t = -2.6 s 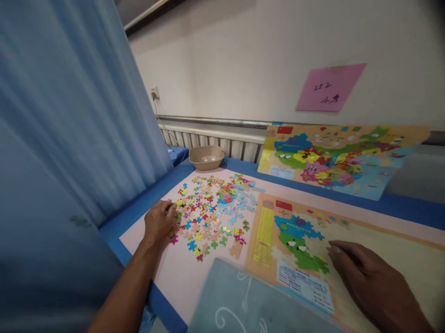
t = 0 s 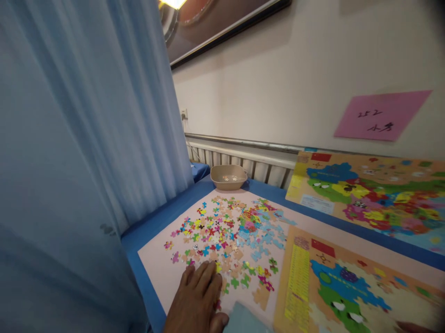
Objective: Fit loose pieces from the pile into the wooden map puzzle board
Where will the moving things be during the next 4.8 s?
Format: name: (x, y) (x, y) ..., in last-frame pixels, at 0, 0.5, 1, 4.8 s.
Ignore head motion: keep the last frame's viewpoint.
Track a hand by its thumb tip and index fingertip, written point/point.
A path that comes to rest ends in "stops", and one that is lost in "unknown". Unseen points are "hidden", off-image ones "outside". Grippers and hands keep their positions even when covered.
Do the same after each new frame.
left hand: (221, 311)/(223, 278) (215, 309)/(221, 279) (219, 305)/(220, 279) (241, 207)/(236, 204)

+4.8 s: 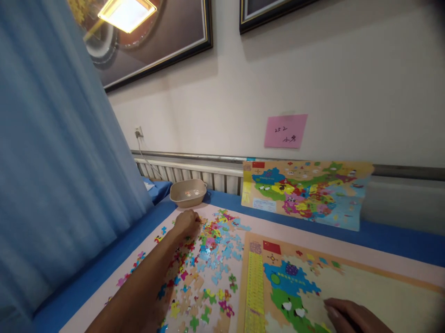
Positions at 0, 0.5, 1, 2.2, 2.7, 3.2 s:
left hand: (201, 223)/(197, 221) (205, 223)/(200, 222) (196, 223)/(197, 226) (198, 296)/(199, 301) (192, 295)/(198, 300) (190, 272)/(197, 275)

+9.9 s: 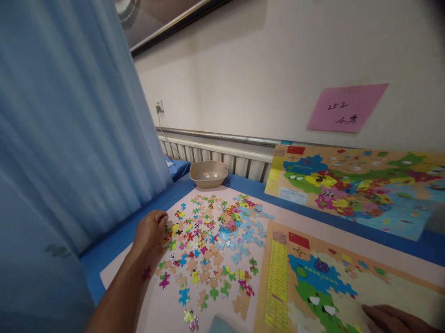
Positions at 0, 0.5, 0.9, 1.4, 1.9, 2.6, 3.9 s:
left hand: (164, 217)/(168, 219) (164, 218)/(169, 220) (192, 227)/(194, 234) (202, 232)/(203, 237) (205, 232)/(203, 237) unknown

